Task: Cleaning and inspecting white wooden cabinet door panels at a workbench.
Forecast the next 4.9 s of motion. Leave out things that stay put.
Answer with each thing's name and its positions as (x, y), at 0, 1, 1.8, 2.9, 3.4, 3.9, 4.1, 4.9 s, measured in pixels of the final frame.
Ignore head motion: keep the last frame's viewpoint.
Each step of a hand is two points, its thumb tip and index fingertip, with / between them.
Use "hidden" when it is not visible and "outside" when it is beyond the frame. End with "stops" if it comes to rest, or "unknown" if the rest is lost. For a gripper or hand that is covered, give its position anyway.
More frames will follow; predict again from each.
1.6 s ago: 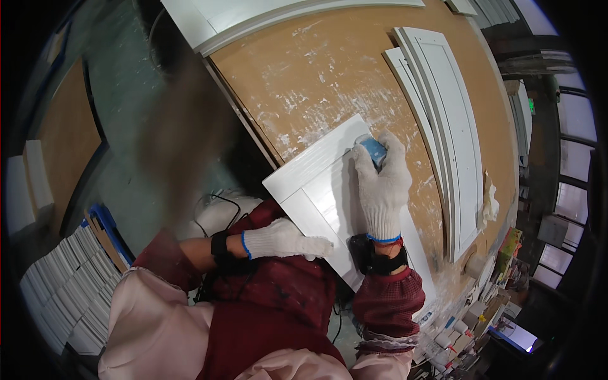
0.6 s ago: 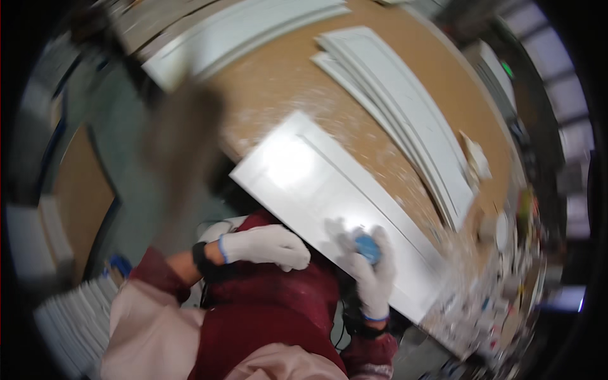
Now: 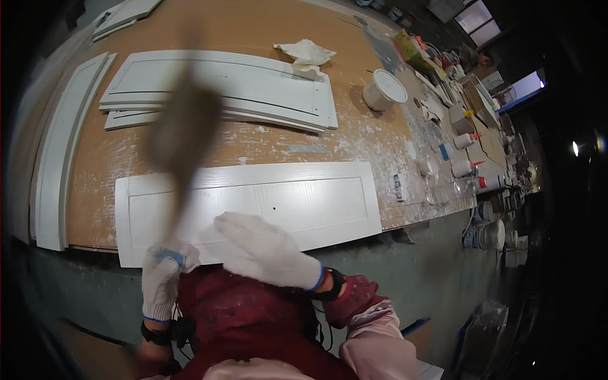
white cabinet door panel: (252, 209) (252, 198) (260, 192) (226, 194) (219, 199) (200, 211) (194, 213) (177, 229)
small blue and white block: (169, 256) (189, 271) (198, 252) (190, 254) (191, 260) (174, 269) (168, 270) (152, 226)
cream wiping cloth: (306, 55) (283, 57) (133, 184) (163, 149) (176, 138) (243, 67) (250, 77) (250, 77)
left hand: (172, 261)/(173, 254) (194, 275)/(193, 255) (199, 253)/(198, 239) (191, 254)/(188, 245) (193, 260)/(191, 248) (180, 272)/(179, 253) (179, 274)/(178, 248) (184, 266)/(177, 246)
right hand: (228, 265)/(217, 225) (280, 45)/(281, 43) (139, 245)/(131, 250) (142, 166)/(138, 166) (149, 145)/(144, 138) (294, 15)/(299, 10) (306, 55)/(317, 35) (149, 228)/(145, 215)

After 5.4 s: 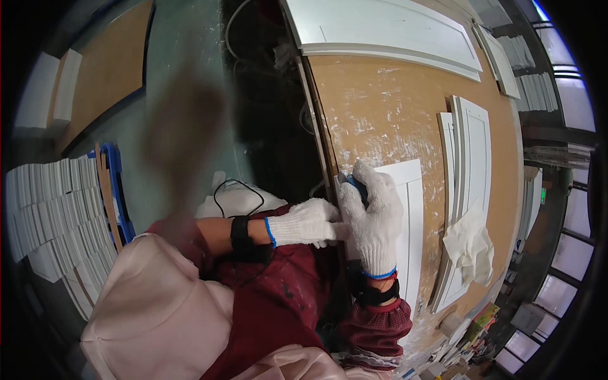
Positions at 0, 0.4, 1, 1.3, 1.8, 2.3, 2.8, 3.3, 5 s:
white cabinet door panel: (395, 266) (399, 264) (376, 260) (394, 264) (351, 257) (336, 231) (341, 243) (339, 239) (379, 228)
small blue and white block: (353, 183) (353, 183) (381, 191) (363, 293) (312, 331) (317, 343) (336, 363) (333, 361) (335, 271)
left hand: (353, 231)/(331, 236) (353, 233)/(334, 239) (350, 232)/(326, 240) (343, 225)/(333, 234) (308, 170)/(317, 170) (304, 149)/(308, 146) (318, 196)/(325, 196) (316, 193)/(323, 191) (339, 288)/(342, 283)
right hand: (344, 187)/(357, 166) (344, 186)/(355, 163) (372, 194)/(385, 177) (360, 293)/(362, 277) (311, 331)/(316, 319) (316, 345)/(324, 334) (336, 361)/(343, 361) (333, 359)/(341, 359) (329, 310)/(360, 288)

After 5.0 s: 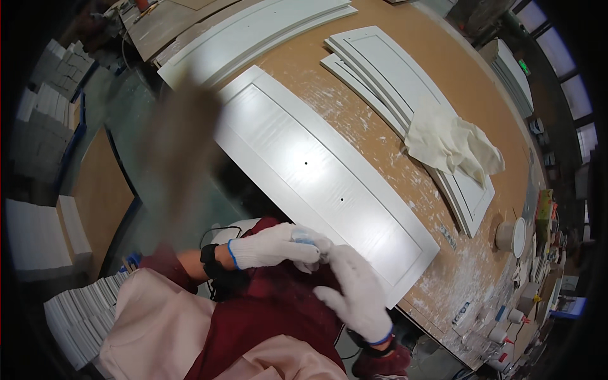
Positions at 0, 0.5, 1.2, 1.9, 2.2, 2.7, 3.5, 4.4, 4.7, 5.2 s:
white cabinet door panel: (321, 180) (327, 181) (322, 187) (337, 187) (329, 183) (335, 182) (325, 189) (327, 191) (328, 191) (331, 199)
small blue and white block: (305, 240) (271, 217) (280, 224) (290, 233) (319, 258) (408, 293) (445, 250) (446, 246) (453, 251) (471, 292)
cream wiping cloth: (451, 142) (464, 147) (398, 237) (451, 147) stops
left hand: (314, 254)/(325, 250) (283, 222)/(291, 210) (281, 221)/(289, 209) (303, 248)/(315, 207) (322, 265)/(348, 224) (267, 174)/(266, 180) (268, 180)/(269, 177) (268, 176)/(270, 180) (269, 177)/(273, 177) (286, 211)/(300, 202)
right hand: (325, 283)/(339, 245) (434, 155)/(434, 143) (368, 275)/(368, 267) (361, 260)/(373, 225) (312, 266)/(319, 248) (403, 295)/(407, 281) (443, 254)/(451, 240) (445, 250)/(450, 238) (450, 256)/(454, 246) (469, 297)/(478, 286)

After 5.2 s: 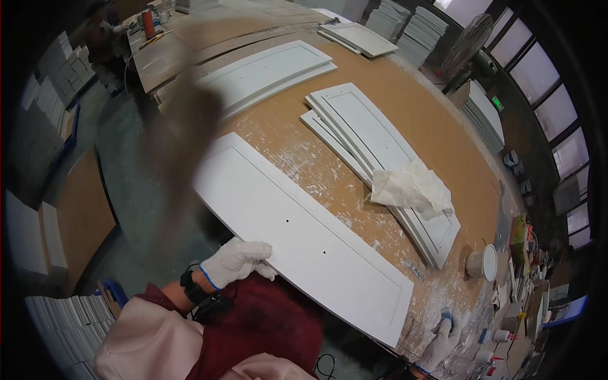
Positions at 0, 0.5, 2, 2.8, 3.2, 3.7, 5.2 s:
white cabinet door panel: (304, 237) (264, 100) (241, 80) (257, 74) (251, 73) stops
small blue and white block: (446, 316) (447, 313) hidden (414, 284) (422, 267) (405, 203) (423, 335)
cream wiping cloth: (411, 189) (411, 189) (411, 189) (411, 189) (411, 189) (421, 191) (425, 317)
white grooved cabinet door panel: (391, 157) (391, 157) (391, 157) (391, 157) (391, 157) (387, 157) (329, 247)
left hand: (265, 248)/(278, 241) (200, 143)/(218, 130) (229, 112)/(225, 94) (231, 109)/(228, 92) (300, 123)/(294, 111) (325, 101)/(314, 94) (251, 184)/(231, 181)
right hand: (444, 321)/(452, 310) (446, 315)/(451, 306) (413, 292)/(408, 286) (409, 288)/(410, 279) (409, 266)/(416, 261) (401, 212)/(404, 207) (406, 334)/(425, 320)

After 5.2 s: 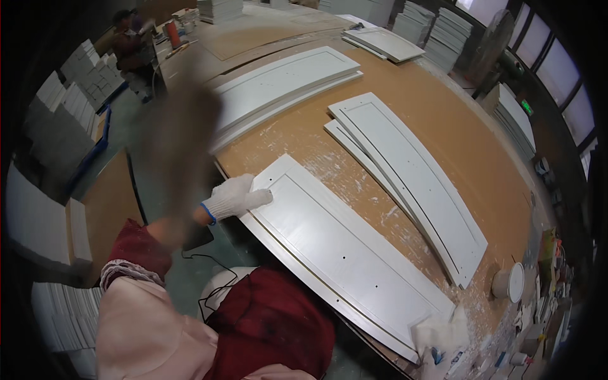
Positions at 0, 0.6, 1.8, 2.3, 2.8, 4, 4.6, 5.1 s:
small blue and white block: (437, 356) (492, 236) (375, 184) stops
cream wiping cloth: (442, 337) (467, 235) (446, 206) (444, 216) (451, 365) (423, 328) (410, 278) (431, 351)
white grooved cabinet door panel: (347, 261) (363, 268) (351, 248) (350, 256) (361, 275) (343, 265) (329, 252) (347, 266)
left hand: (267, 196)/(248, 191) (300, 206)/(278, 189) (298, 202)/(274, 189) (283, 184)/(268, 175) (329, 272)/(339, 243) (361, 326)/(377, 325) (366, 328)/(375, 323) (329, 311)/(353, 303)
right hand: (420, 355)/(442, 341) (481, 235)/(489, 228) (398, 193)/(412, 166) (448, 219)/(452, 212) (452, 367)/(454, 361) (427, 314)/(430, 315) (395, 287)/(397, 279) (446, 336)/(448, 342)

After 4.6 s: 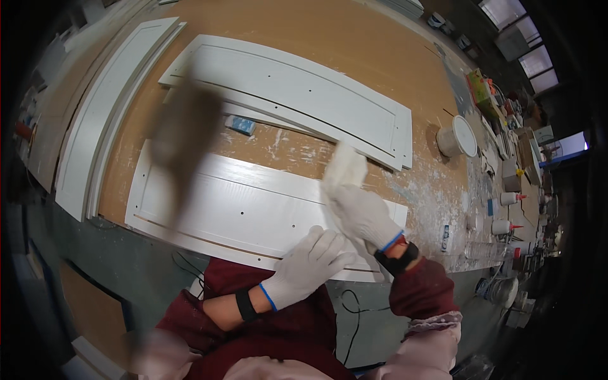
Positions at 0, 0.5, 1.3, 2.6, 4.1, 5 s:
cream wiping cloth: (346, 185) (414, 246) (381, 106) stops
white grooved cabinet door panel: (247, 214) (271, 217) (271, 218) (282, 221) (286, 213) (286, 214)
thin metal scraper blade: (403, 193) (403, 193) (401, 190) (391, 206) (401, 258) (402, 255)
left hand: (332, 263)/(337, 254) (285, 271)/(299, 253) (269, 273)/(278, 248) (275, 274)/(273, 245) (289, 271)/(302, 243) (288, 272)/(303, 241)
right hand: (334, 205)/(332, 195) (420, 224)/(426, 227) (403, 194)/(405, 184) (397, 212)/(394, 201) (397, 268)/(399, 261) (398, 266)/(399, 262)

